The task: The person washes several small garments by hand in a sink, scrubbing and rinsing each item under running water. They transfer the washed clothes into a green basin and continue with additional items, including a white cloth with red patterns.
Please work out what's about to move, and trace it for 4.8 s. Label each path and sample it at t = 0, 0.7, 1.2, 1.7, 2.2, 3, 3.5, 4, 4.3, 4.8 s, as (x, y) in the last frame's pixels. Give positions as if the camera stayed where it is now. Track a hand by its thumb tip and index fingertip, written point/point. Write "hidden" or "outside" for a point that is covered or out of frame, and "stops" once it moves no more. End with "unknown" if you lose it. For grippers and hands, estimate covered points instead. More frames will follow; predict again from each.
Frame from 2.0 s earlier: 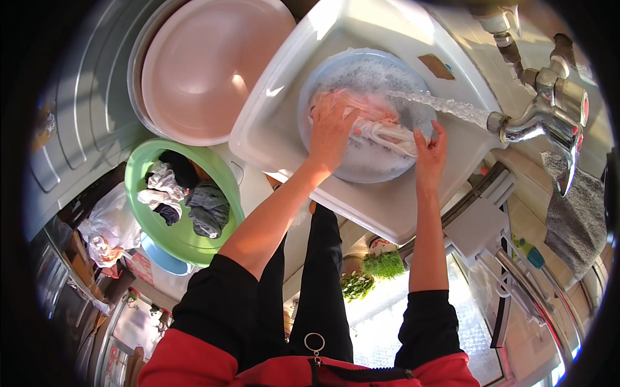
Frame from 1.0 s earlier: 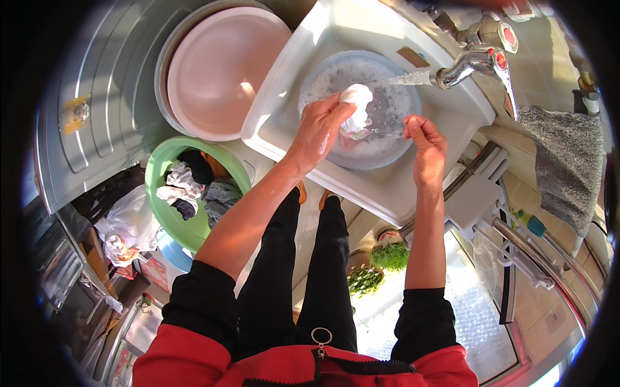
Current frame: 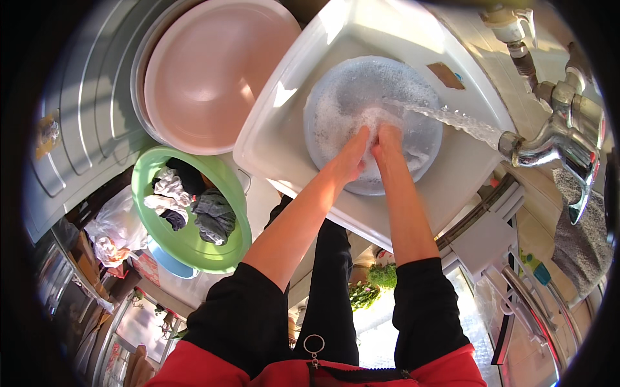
small pink and white garment: (375, 131) (367, 131) (370, 137) (414, 185) (436, 167) (257, 225) (197, 225) (194, 221) stops
orange-brown garment: (208, 179) (208, 179) (208, 179) (208, 179) (208, 179) (208, 179) (221, 167) (288, 189) (381, 127) (381, 127)
left hand: (362, 124)/(378, 131) (339, 126)/(333, 121) (365, 126)/(372, 136) (403, 160)/(423, 157) (436, 157)/(431, 157) (225, 217)/(234, 220) (198, 227)/(190, 219) (255, 214)/(258, 192) (352, 144)/(346, 128) (366, 103)/(380, 109)
right hand: (372, 126)/(375, 120) (407, 134)/(422, 123) (379, 155)/(379, 142) (441, 157)/(431, 145) (453, 146)/(439, 141) (301, 161)/(301, 153) (220, 170)/(218, 165) (311, 225)/(321, 191) (400, 142)/(406, 120) (372, 140)/(384, 121)

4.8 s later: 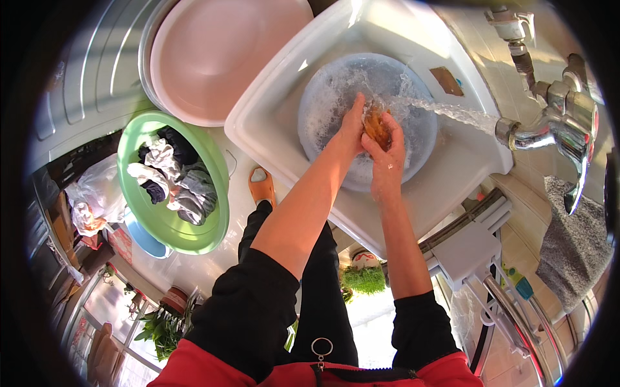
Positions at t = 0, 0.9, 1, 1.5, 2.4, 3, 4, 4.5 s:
orange-brown garment: (376, 126) (369, 138) (370, 139) (378, 128) (374, 122) (377, 136) (368, 133) (353, 127)
left hand: (365, 100)/(378, 109) (360, 113)/(366, 121) (360, 107)/(371, 114) (347, 119)/(350, 110) (371, 115)/(379, 118) (358, 135)/(358, 117) (340, 138)/(360, 129) (357, 93)/(378, 109)
right hand: (366, 133)/(381, 118) (383, 119)/(375, 116) (382, 122)/(375, 119) (416, 113)/(425, 111) (370, 116)/(373, 128) (382, 140)/(387, 125) (375, 155)/(386, 126) (339, 138)/(351, 132)

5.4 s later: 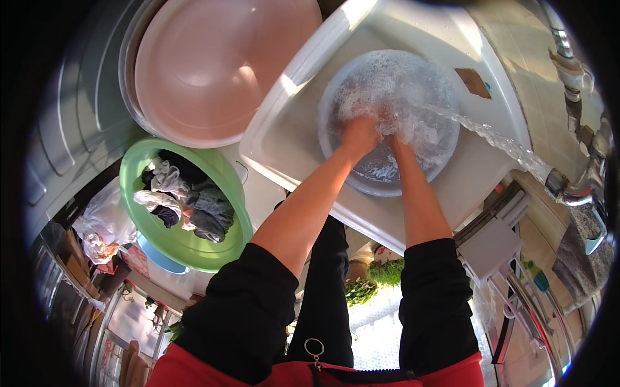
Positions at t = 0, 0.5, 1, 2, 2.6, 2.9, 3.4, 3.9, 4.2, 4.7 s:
orange-brown garment: (382, 131) (417, 167) (428, 186) (463, 228) (188, 208) stops
deep sky-blue plastic basin: (163, 255) (163, 255) (163, 255) (163, 255) (163, 255) (163, 255) (163, 255) (165, 246) (172, 239) (189, 240)
chrome faucet lever: (601, 221) (601, 221) (601, 221) (601, 221) (598, 211) (598, 175) stops
left hand: (377, 139)/(373, 115) (409, 139)/(413, 139) (415, 158)/(444, 170) (472, 221)/(455, 226) (212, 229)/(202, 221) (200, 247)/(190, 230) (178, 262)/(172, 257) (175, 258)/(164, 258) (175, 256)/(170, 255) (190, 258)/(182, 254)
right hand: (392, 129)/(397, 120) (447, 187)/(451, 173) (460, 180)/(462, 164) (500, 178)/(480, 166) (541, 232)/(530, 156) (192, 255)/(193, 220) (175, 252)/(172, 244) (172, 232)/(161, 225) (187, 230)/(188, 222) (208, 238)/(210, 232)

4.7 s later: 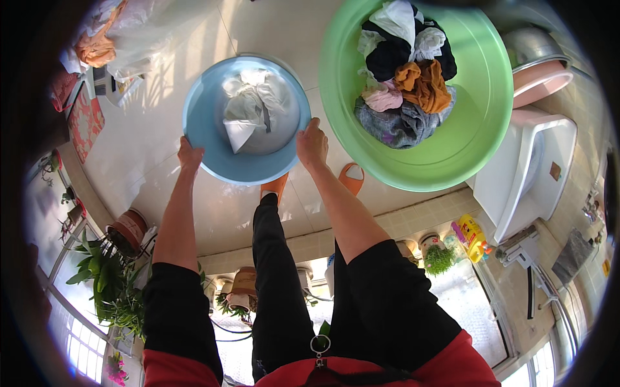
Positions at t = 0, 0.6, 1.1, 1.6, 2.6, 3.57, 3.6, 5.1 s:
white garment with grey trim: (252, 106) (252, 106) (252, 106) (252, 106) (403, 161) (390, 171) (391, 168) (387, 176)
deep sky-blue plastic basin: (247, 120) (329, 176) (399, 187) (437, 184) (443, 186) stops
left hand: (200, 150)/(189, 138) (279, 195)/(267, 177) (355, 187)/(352, 177) (400, 173)/(400, 165) (443, 153)/(438, 160) (418, 168)/(412, 159) stops
right hand: (303, 134)/(312, 129) (377, 190)/(384, 187) (418, 211)/(423, 209) (445, 212)/(450, 210) (436, 178)/(437, 170) (416, 162)/(416, 155) (416, 161)/(417, 155) (428, 166)/(420, 161)

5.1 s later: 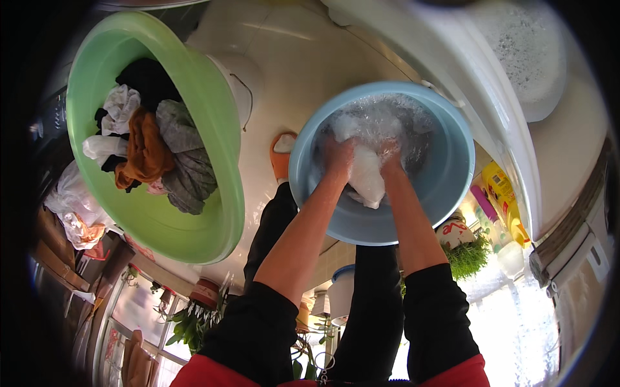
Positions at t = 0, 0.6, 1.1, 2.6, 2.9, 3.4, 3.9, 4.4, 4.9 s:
white garment with grey trim: (366, 158) (423, 207) (411, 188) (413, 249) (407, 214) (396, 203) hidden outside outside
left hand: (360, 145)/(351, 136) (433, 242)/(410, 210) (418, 230)/(392, 191) (403, 315)/(384, 257) (416, 257)/(395, 228) (403, 242)/(381, 209) unknown
right hand: (378, 130)/(370, 126) (437, 200)/(421, 187) (440, 184)/(411, 165) (462, 195)/(422, 173) (430, 210)/(416, 188) (418, 202)/(404, 183) unknown

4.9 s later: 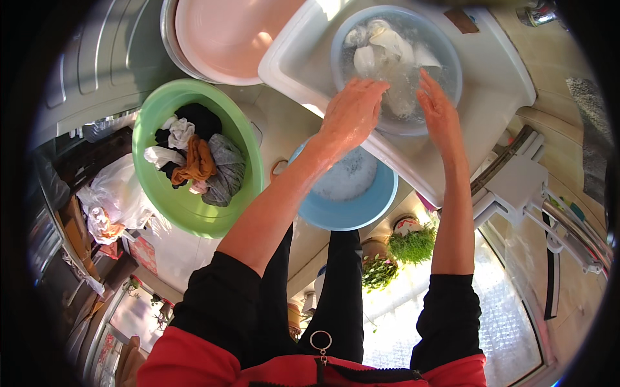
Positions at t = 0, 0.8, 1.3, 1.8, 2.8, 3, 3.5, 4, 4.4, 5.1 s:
white garment with grey trim: (389, 60) (389, 60) (389, 60) (389, 60) (389, 60) (389, 60) (397, 65) (403, 78) (402, 69) (402, 67)
deep sky-blue plastic basin: (344, 179) (345, 178) (344, 183) (283, 224) (199, 222) (195, 221) (181, 231) stops
left hand: (371, 105)/(384, 92) (303, 203)/(291, 189) (307, 212)/(302, 203) (243, 238)/(243, 231) (168, 190)/(169, 182) (161, 194)/(162, 186) (268, 145)/(277, 133) (347, 84)/(360, 71) (378, 48)/(378, 75) (384, 89)/(399, 52)
right hand: (422, 94)/(421, 77) (378, 130)/(393, 133) (395, 123)/(406, 126) (407, 114)/(417, 113) (398, 121)/(411, 119) (390, 122)/(402, 123) (377, 93)/(386, 69) (384, 95)/(391, 85) (422, 81)/(423, 68) (398, 97)/(417, 72)

